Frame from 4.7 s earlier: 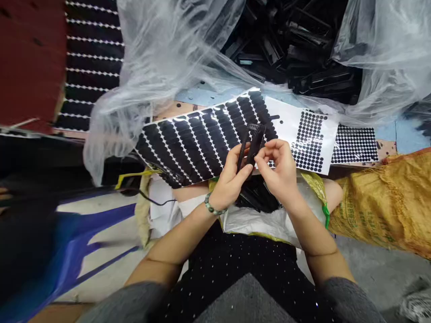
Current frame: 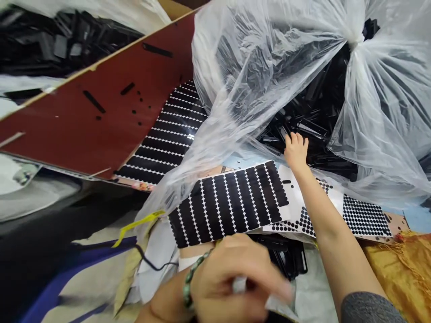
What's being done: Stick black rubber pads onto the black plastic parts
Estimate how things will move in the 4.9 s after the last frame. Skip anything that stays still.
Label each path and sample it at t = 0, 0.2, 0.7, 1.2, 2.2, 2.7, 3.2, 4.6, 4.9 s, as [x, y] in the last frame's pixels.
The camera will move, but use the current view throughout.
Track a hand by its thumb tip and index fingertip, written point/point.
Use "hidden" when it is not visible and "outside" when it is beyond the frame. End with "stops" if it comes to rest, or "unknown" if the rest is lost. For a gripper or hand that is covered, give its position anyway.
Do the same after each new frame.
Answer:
black plastic part: hidden [287, 140] [265, 188] [263, 210] [261, 220] [258, 219] [271, 228] [269, 226] [273, 217]
oblong black rubber pad: hidden hidden hidden [295, 214] [279, 220] [275, 214] hidden hidden hidden
left hand: [268, 288]/[283, 275] [268, 209]/[278, 193] [269, 194]/[269, 190] [268, 217]/[267, 198] [274, 233]/[259, 213] [269, 225]/[258, 210] [273, 232]/[275, 216] [272, 219]/[269, 218] [272, 218]/[271, 210]
right hand: [287, 145]/[282, 136] [291, 152]/[287, 145] [281, 202]/[284, 203] [296, 214]/[292, 213] [281, 218]/[277, 220] [272, 219]/[293, 196] [278, 226]/[277, 205] [299, 210]/[298, 208] [292, 210]/[296, 209]

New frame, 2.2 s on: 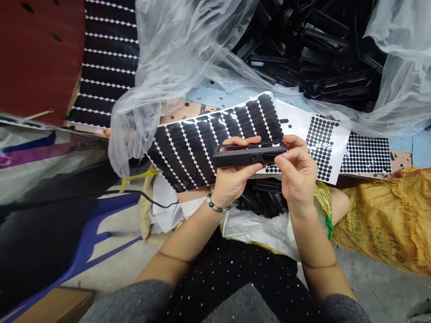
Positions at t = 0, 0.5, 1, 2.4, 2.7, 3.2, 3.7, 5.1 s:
black plastic part: [249, 155] [246, 154] [263, 164] [262, 166] [267, 156] [266, 151] [290, 186] hidden
oblong black rubber pad: [273, 155] [267, 148] hidden hidden hidden hidden hidden hidden
left hand: [264, 166]/[246, 146] [259, 160]/[245, 144] [264, 167]/[269, 154] [266, 158]/[263, 158] [265, 157]/[265, 149] [268, 155]/[265, 142] [307, 114]/[317, 107] [272, 145]/[270, 144]
right hand: [275, 154]/[270, 156] [264, 155]/[291, 125] [270, 162]/[271, 139] [299, 153]/[298, 151] [291, 149]/[295, 149] [270, 155]/[270, 159] [289, 188]/[283, 177] [300, 142]/[305, 143]

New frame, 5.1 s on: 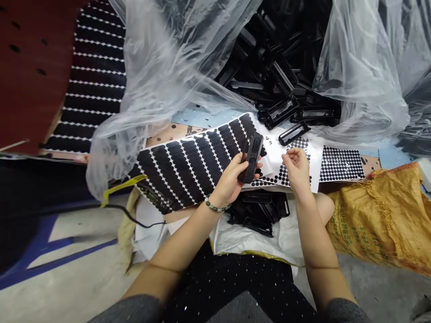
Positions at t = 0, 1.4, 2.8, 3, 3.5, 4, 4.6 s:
black plastic part: [251, 158] [255, 158] [261, 165] [264, 168] hidden hidden hidden
sheet of oblong black pads: [195, 165] [195, 165] [195, 165] [195, 165] [203, 162] [202, 155] [205, 157]
left hand: [253, 159]/[252, 157] [252, 158]/[253, 151] [257, 166]/[260, 157] [262, 174]/[264, 161] unknown
right hand: [280, 153]/[285, 154] [267, 148]/[269, 152] [277, 152]/[273, 138] [274, 155]/[273, 149] [263, 160]/[266, 153] [251, 143]/[254, 138] [261, 153]/[258, 149]

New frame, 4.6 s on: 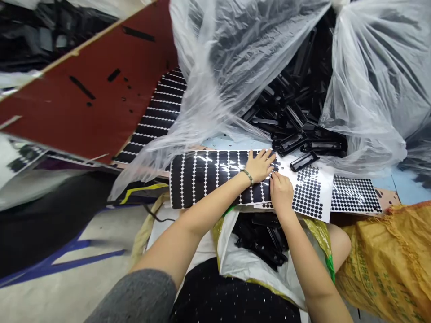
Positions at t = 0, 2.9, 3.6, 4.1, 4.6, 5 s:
black plastic part: [304, 161] hidden [310, 168] [271, 170] [266, 173] [270, 189]
sheet of oblong black pads: [224, 178] [234, 173] [222, 176] [219, 175] stops
large clear plastic bag: [236, 63] [205, 22] [213, 136] stops
oblong black rubber pad: hidden hidden hidden hidden [283, 183] [276, 191]
left hand: [273, 167]/[277, 157] [160, 110]/[151, 104] [300, 168]/[300, 164] [264, 167]/[264, 165] [264, 173]/[265, 168] [272, 198]/[260, 182]
right hand: [272, 179]/[270, 174] [272, 175]/[272, 169] [267, 184]/[265, 180] [273, 180]/[275, 182] [284, 182]/[283, 184] [277, 188]/[277, 194]

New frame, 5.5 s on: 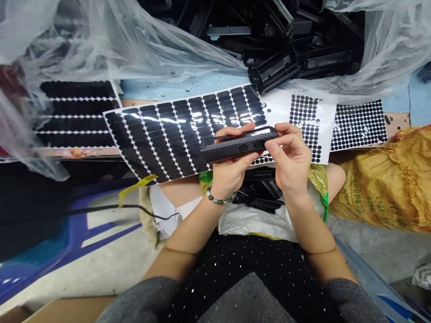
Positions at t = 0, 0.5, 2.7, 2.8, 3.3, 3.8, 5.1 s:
black plastic part: [239, 145] [258, 149] [197, 132] [194, 142] [232, 156] [233, 152] [242, 154]
oblong black rubber pad: [264, 141] [279, 140] hidden hidden hidden hidden hidden
oblong black rubber pad: hidden hidden hidden [251, 118] [246, 142] stops
left hand: [264, 154]/[240, 135] [256, 184]/[236, 150] [194, 138]/[212, 95] [199, 143]/[212, 112] [237, 159]/[245, 135] [243, 153]/[245, 139] [244, 150]/[244, 138]
right hand: [265, 139]/[262, 144] [283, 135]/[278, 135] unknown

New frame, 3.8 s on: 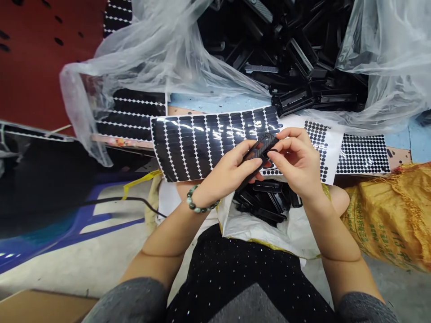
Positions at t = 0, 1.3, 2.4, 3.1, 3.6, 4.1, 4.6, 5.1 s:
black plastic part: [256, 160] [258, 164] [286, 164] hidden hidden hidden hidden hidden
black plastic part: [294, 100] [294, 100] [294, 100] [288, 101] [277, 127] [269, 115] [272, 137] [276, 137]
left hand: [264, 161]/[266, 151] [261, 160]/[261, 151] [281, 159]/[288, 154] [292, 109]/[288, 106] [278, 137]/[276, 127] [269, 129]/[270, 119] [268, 137]/[274, 131] [272, 144]/[279, 136]
right hand: [266, 150]/[269, 155] [301, 146]/[299, 144] [286, 160]/[291, 149] [301, 143]/[301, 141] [282, 127]/[282, 134] [276, 137]/[283, 139] [295, 122]/[293, 135] [294, 124]/[293, 134]

